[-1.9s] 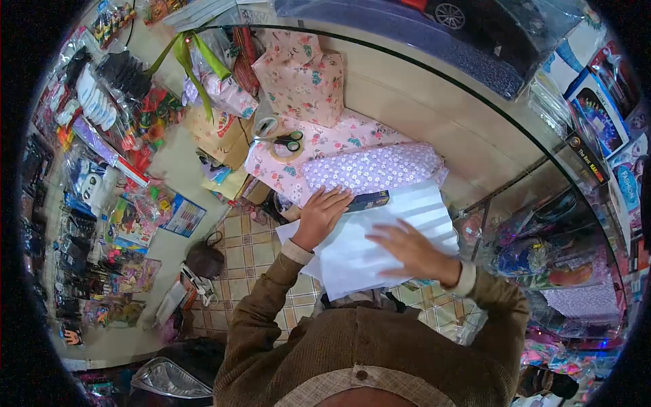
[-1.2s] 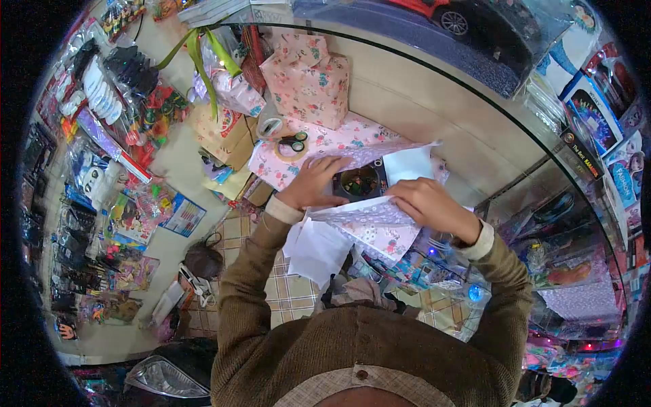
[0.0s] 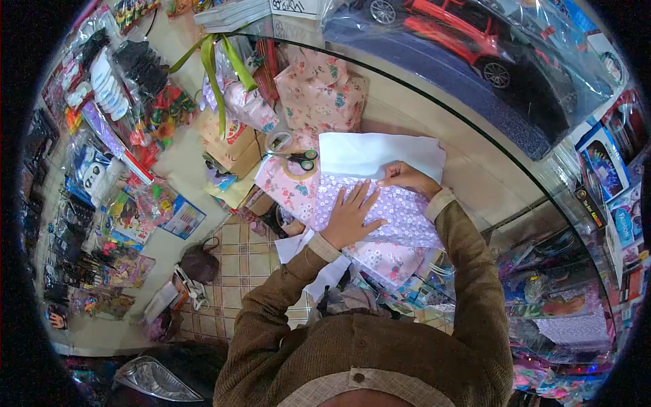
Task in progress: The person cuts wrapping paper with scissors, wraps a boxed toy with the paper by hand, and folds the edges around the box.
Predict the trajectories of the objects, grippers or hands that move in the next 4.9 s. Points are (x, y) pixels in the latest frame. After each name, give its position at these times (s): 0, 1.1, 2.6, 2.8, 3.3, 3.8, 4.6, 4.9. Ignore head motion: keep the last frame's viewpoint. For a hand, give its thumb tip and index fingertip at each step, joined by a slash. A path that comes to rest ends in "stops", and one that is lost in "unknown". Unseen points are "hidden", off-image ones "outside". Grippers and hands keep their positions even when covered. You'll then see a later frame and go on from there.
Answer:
purple floral wrapping paper: (378, 193) (380, 194) (369, 192) (371, 193) (372, 192) (372, 193) (373, 203) (373, 207)
left hand: (382, 222)/(376, 188) (319, 216)/(323, 217) (323, 194)/(322, 201) (324, 194)/(319, 200) (303, 186)/(303, 180) (374, 243)/(365, 201) (374, 239)/(364, 209) (373, 240)/(360, 222)
right hand: (382, 184)/(390, 185) (351, 205)/(359, 184) (360, 187)/(372, 188) (362, 187)/(374, 188) (361, 187)/(373, 188) (367, 169)/(375, 167) (375, 214)/(371, 200) (371, 220)/(368, 207)

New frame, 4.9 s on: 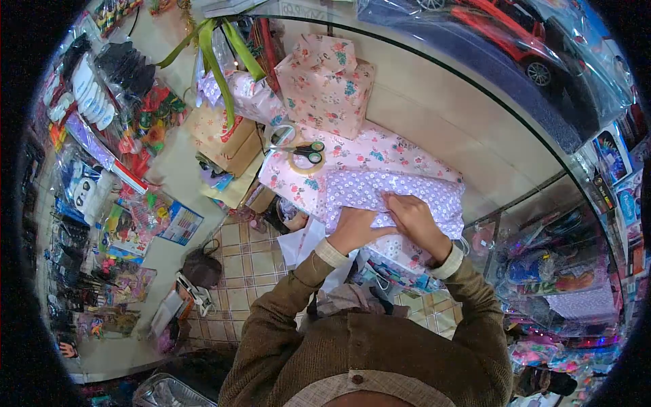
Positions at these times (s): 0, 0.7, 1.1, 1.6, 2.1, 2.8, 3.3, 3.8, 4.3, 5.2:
purple floral wrapping paper: (393, 197) (390, 199) (390, 200) (390, 200) (390, 203) (390, 203) (389, 204) (388, 203) (391, 200) (414, 161)
left hand: (396, 232)/(380, 213) (381, 230)/(363, 205) (385, 230)/(376, 201) (358, 216)/(348, 203) (333, 199)/(324, 214) (329, 203)/(330, 193) (307, 192)/(304, 175) (322, 224)/(316, 206) (388, 199)/(384, 173) (374, 212)/(368, 195)
right hand: (392, 211)/(388, 198) (383, 228)/(380, 205) (388, 235)/(380, 208) (388, 234)/(379, 212) (389, 234)/(379, 213) (391, 234)/(395, 222) (388, 232)/(394, 223) (388, 233)/(395, 222) (388, 232)/(391, 218) (409, 171)/(415, 157)

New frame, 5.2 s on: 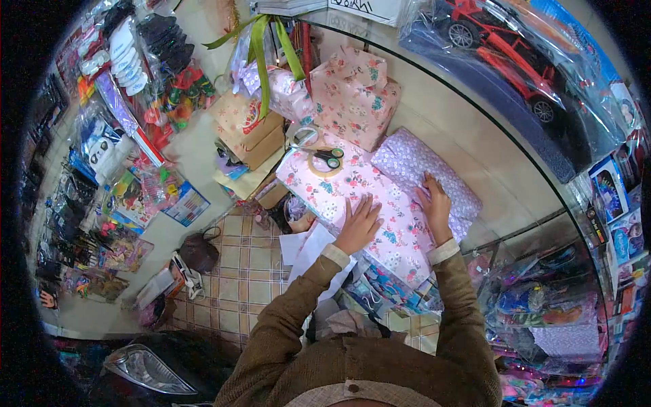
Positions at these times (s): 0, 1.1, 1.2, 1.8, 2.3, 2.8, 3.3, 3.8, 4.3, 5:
white-backed paper offcut: (315, 254) (315, 254) (315, 254) (301, 271) (289, 274) (290, 267) (278, 295) (274, 290) (278, 299) (260, 301)
pink floral sheet with white back: hidden (322, 228) (322, 228) (322, 228) (303, 251) (298, 258) (294, 265) (289, 271) (300, 266) (298, 251)
purple floral paper offcut: (292, 247) (292, 247) (292, 247) (292, 247) (292, 247) (277, 259) (277, 269) (262, 271) (260, 286) (235, 310)
left hand: (381, 222)/(378, 206) (264, 294)/(265, 293) (265, 303)/(266, 302) (285, 286)/(280, 281) (280, 292)/(267, 285) (283, 278)/(281, 280) (274, 298)/(276, 305) (273, 296)/(275, 304) (270, 314)/(272, 318) (255, 319)/(255, 321)
right hand: (419, 189)/(427, 176) (295, 291)/(292, 280) (301, 285)/(300, 271) (317, 265)/(318, 262) (327, 239)/(329, 230) (297, 278)/(298, 271) (304, 286)/(302, 272) (300, 294)/(307, 277) (310, 269)/(316, 266) (311, 251)/(312, 247)

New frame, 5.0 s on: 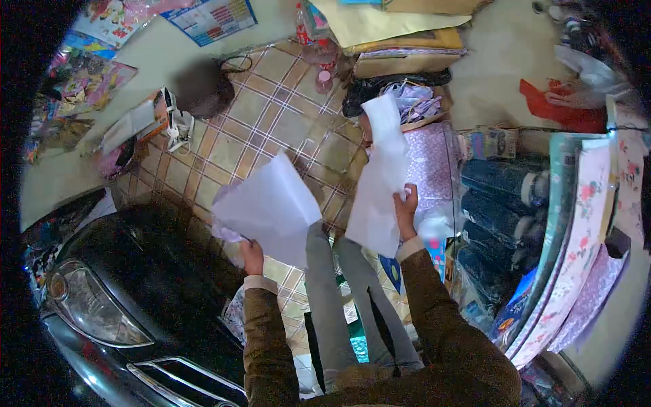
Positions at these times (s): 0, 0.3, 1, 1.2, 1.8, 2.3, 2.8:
white-backed paper offcut: (270, 209) (301, 209) (388, 213) (416, 187) (389, 194) (364, 201) (330, 260)
pink floral sheet with white back: (380, 183) (385, 211) (408, 169) (431, 160) (431, 178) (424, 170) (424, 170)
left hand: (254, 241)/(253, 243) (340, 212)/(339, 210) (449, 202)/(438, 193) (438, 198)/(439, 196) (337, 203)/(341, 203) (362, 215)/(341, 191) (300, 282)/(295, 254)
right hand: (395, 191)/(401, 187) (414, 242)/(419, 233) (409, 211)/(419, 197) (424, 187)/(434, 175) (434, 170)/(443, 163) (380, 204)/(385, 201) (359, 245)/(359, 224)

